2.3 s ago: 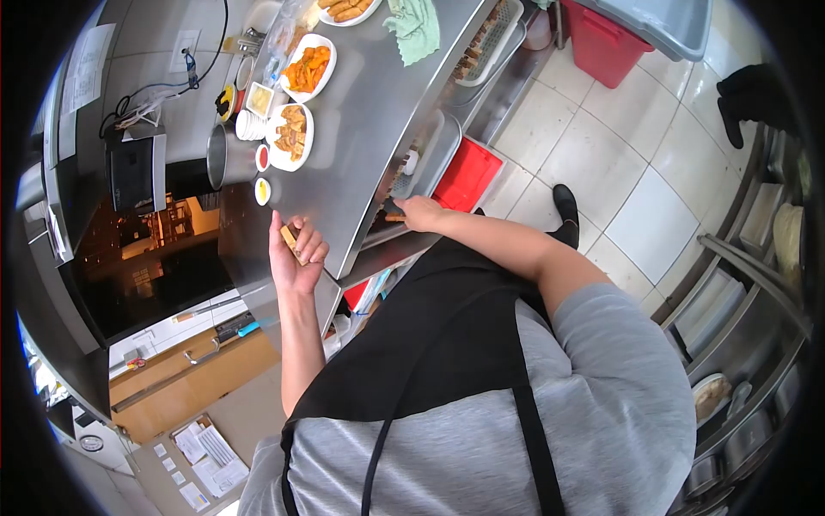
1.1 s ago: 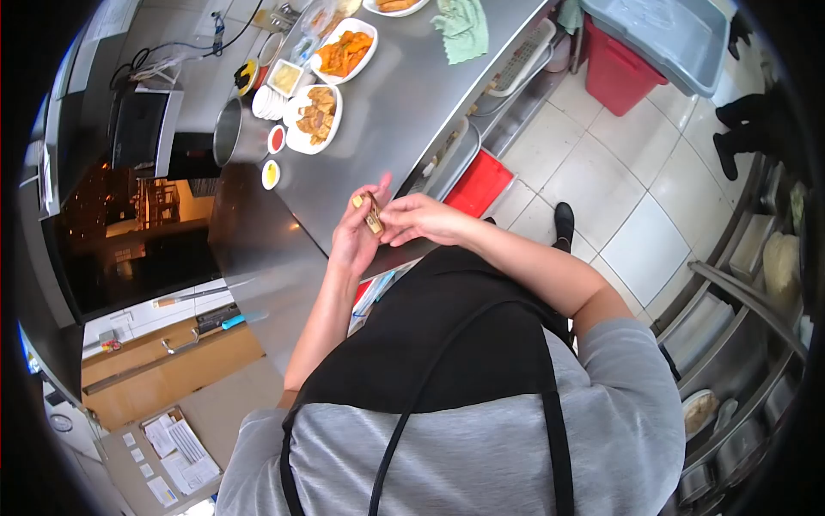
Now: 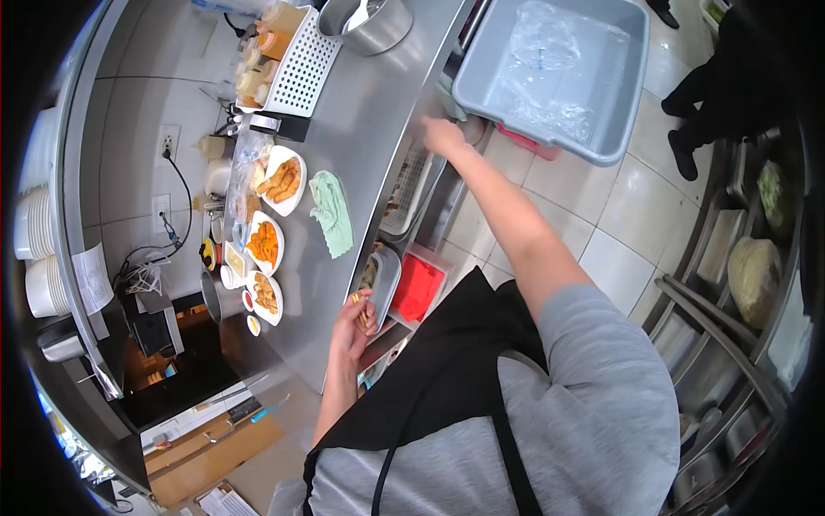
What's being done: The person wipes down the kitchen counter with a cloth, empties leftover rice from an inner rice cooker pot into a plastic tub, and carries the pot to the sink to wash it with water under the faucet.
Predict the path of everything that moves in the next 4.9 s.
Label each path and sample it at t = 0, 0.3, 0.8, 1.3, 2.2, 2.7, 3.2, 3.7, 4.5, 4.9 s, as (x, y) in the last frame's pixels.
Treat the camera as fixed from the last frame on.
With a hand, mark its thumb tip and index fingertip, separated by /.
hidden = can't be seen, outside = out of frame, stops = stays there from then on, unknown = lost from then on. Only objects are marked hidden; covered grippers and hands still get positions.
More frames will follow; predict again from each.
small yellow wooden clip: (361, 311) (363, 280) (364, 260) (416, 265) (376, 274) (376, 282) hidden hidden hidden hidden
small brown wooden clip: (410, 180) (438, 127) hidden hidden hidden hidden hidden hidden hidden hidden
left hand: (363, 300)/(368, 294) (367, 287)/(371, 271) (365, 275)/(365, 258) (400, 314)/(401, 311) (385, 361)/(386, 356) (377, 366)/(379, 363) (373, 364)/(374, 356) (410, 275)/(412, 273) (411, 104)/(399, 82) (412, 104)/(398, 79)
right hand: (430, 142)/(424, 124) (449, 124)/(449, 125) (450, 151)/(445, 151) (414, 273)/(411, 271) (384, 271)/(380, 265) (387, 282)/(378, 267) (376, 261)/(372, 260) (550, 281)/(544, 277) (636, 164)/(635, 153) (616, 149)/(620, 140)

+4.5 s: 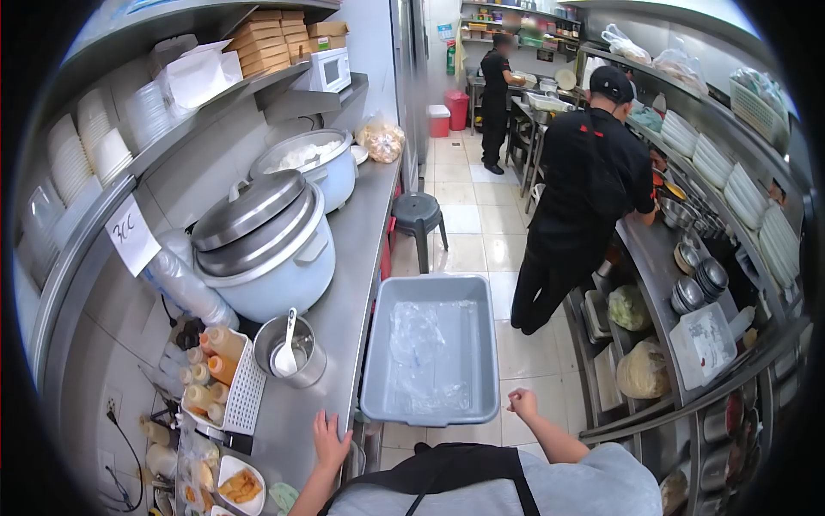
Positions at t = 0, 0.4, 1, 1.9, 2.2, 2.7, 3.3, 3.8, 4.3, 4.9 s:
gray plastic tub: (431, 348) (431, 350) (433, 304) (427, 261) stops
steel rice cooker lid: (249, 208) (249, 208) (249, 208) (253, 210) (248, 166) (308, 142) (309, 152) stops
white rice paddle: hidden hidden hidden (312, 161) (346, 150) (395, 137) (442, 221) (394, 169) (357, 125) (417, 177)
left hand: (348, 433)/(335, 418) (348, 432)/(332, 415) (341, 408)/(337, 400) (236, 187)/(229, 179) (232, 141)/(228, 135) (292, 123)/(289, 120) (294, 133)/(291, 130) (304, 134)/(296, 127) (298, 139)/(288, 142) (300, 135)/(289, 140)
right hand: (510, 406)/(506, 400) (492, 403)/(492, 394) (494, 351)/(495, 341) (422, 208)/(423, 200) (319, 150)/(316, 141) (414, 140)/(414, 140) (440, 217)/(438, 218) (402, 170)/(400, 167) (369, 130)/(367, 126) (422, 177)/(421, 176)

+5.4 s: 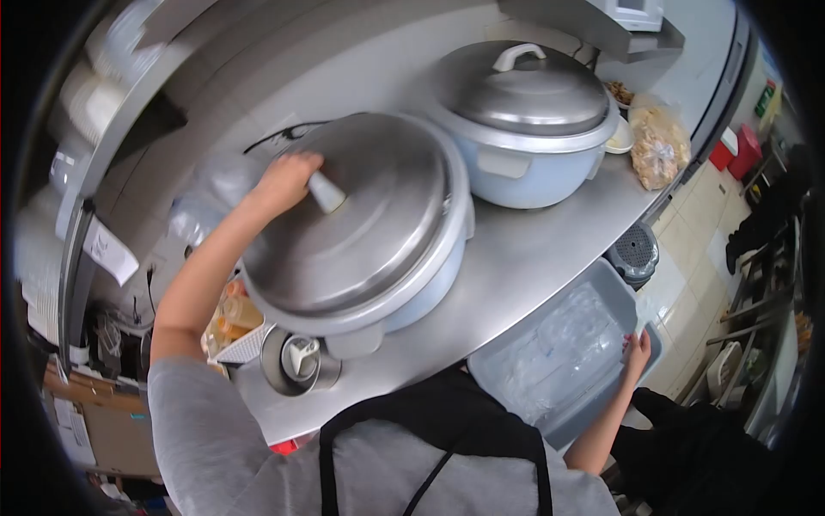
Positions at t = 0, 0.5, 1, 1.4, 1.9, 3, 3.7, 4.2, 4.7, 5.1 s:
steel rice cooker lid: (346, 213) (317, 156) (313, 155) (352, 101) (494, 76) (488, 74) (488, 74) (488, 74) (488, 74) hidden
white rice paddle: (642, 316) (609, 236) (465, 187) (614, 230) (608, 382) (580, 365) (580, 365) hidden hidden hidden
clear plastic glove: hidden hidden hidden hidden hidden (533, 378) (603, 376) (544, 393) hidden hidden
left hand: (299, 177)/(313, 169) (266, 130)/(274, 120) (269, 128)/(276, 120) (314, 61)/(319, 53) (467, 29)/(471, 25) (545, 101)/(548, 89) (598, 366)/(603, 360) (498, 425)/(502, 417) (267, 501)/(265, 500) outside
right hand: (635, 333)/(640, 326) (599, 287)/(608, 266) (475, 245)/(476, 216) (595, 294)/(595, 287) (602, 410)/(611, 401) (532, 388)/(539, 386) (617, 377)/(635, 357) (572, 383)/(589, 364) (297, 458)/(297, 453) (232, 439)/(229, 435)

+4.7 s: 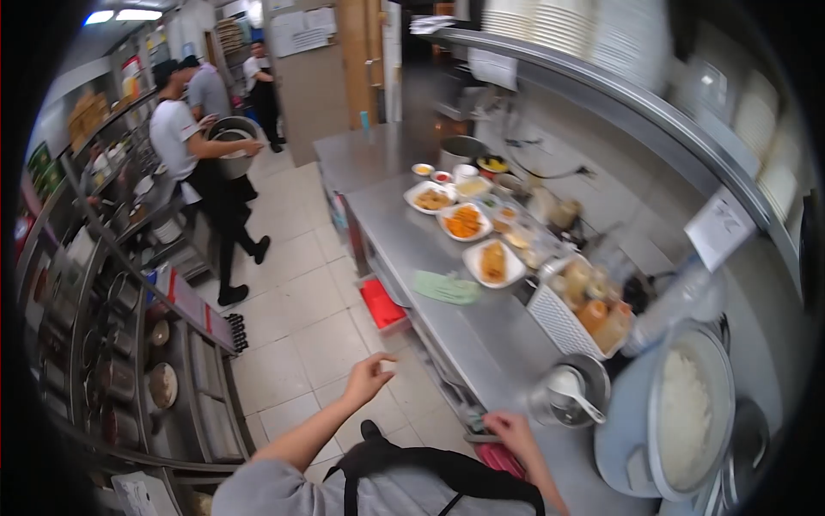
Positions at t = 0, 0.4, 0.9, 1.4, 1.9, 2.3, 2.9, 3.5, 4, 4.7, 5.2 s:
light green cloth: (446, 286) (448, 285) (265, 215) (277, 144) (349, 156) (349, 141) (334, 163) (370, 131) (338, 152) (421, 111) (426, 150)
left hand: (394, 373)/(392, 368) (252, 359)/(254, 367) (265, 221)/(269, 220) (211, 208)/(212, 208) (266, 131)/(268, 131) (287, 129)/(288, 130) (346, 78)/(347, 79) (385, 60)/(387, 52) (404, 60)/(401, 50) stops
right hand: (488, 424)/(488, 418) (420, 282)/(423, 278) (264, 203)/(259, 195) (282, 141)/(282, 140) (352, 146)/(362, 142) (350, 135)/(360, 133) (334, 159)/(340, 157) (368, 131)/(374, 129) (340, 149)/(336, 151) (418, 113)/(423, 112) (424, 149)/(428, 152)

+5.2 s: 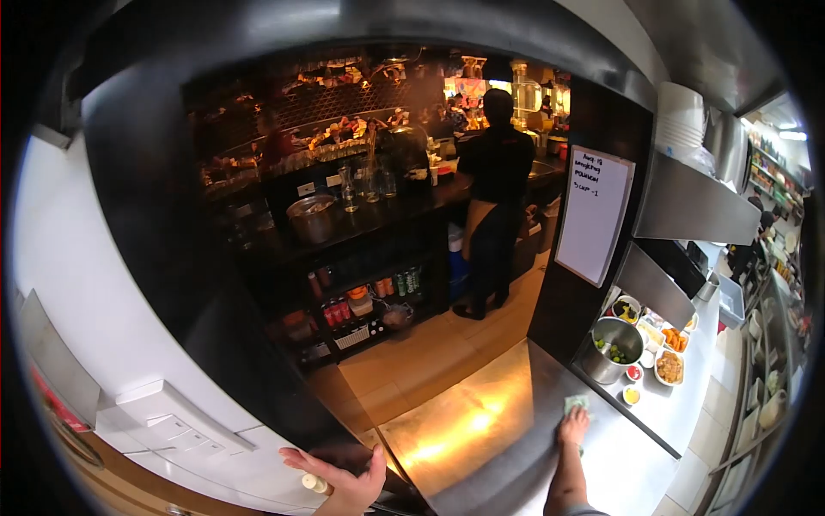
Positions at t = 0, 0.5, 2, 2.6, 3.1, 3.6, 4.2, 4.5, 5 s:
light green cloth: (576, 410) hidden outside outside outside outside outside hidden hidden
left hand: (370, 451)/(297, 455) (375, 450)/(308, 451) (364, 497)/(303, 479) outside outside outside/(613, 515) (738, 369)/(737, 359) (766, 348)/(765, 340) (738, 312)/(735, 308)
right hand: (567, 417)/(577, 407) outside outside outside unknown

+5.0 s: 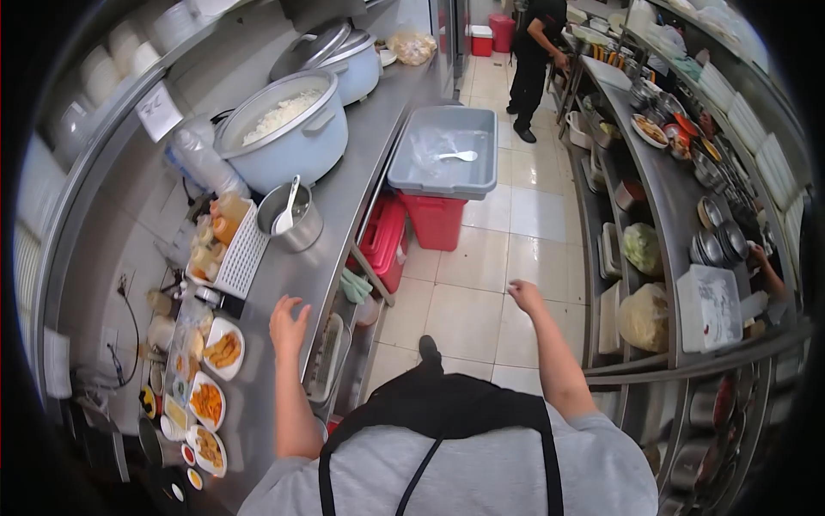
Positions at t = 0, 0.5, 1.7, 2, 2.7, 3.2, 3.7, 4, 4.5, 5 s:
clear plastic glove: (432, 144) (432, 144) (444, 141) (450, 132) (439, 114) (448, 105) (432, 104) hidden hidden hidden
left hand: (309, 310)/(299, 303) (403, 151)/(398, 148) (446, 113)/(445, 113) (453, 112)/(452, 111) (411, 76)/(402, 77) (449, 80)/(439, 69) (425, 87)/(421, 83) (249, 115)/(243, 124) (235, 148)/(230, 156) (217, 136)/(219, 139)
right hand: (508, 291)/(511, 286) (458, 164)/(457, 162) (445, 114)/(436, 122) (463, 101)/(441, 102) (446, 65)/(415, 75) (461, 68)/(435, 69) (417, 74)/(413, 79) (361, 48)/(362, 57) (315, 77)/(318, 74) (307, 56)/(304, 56)

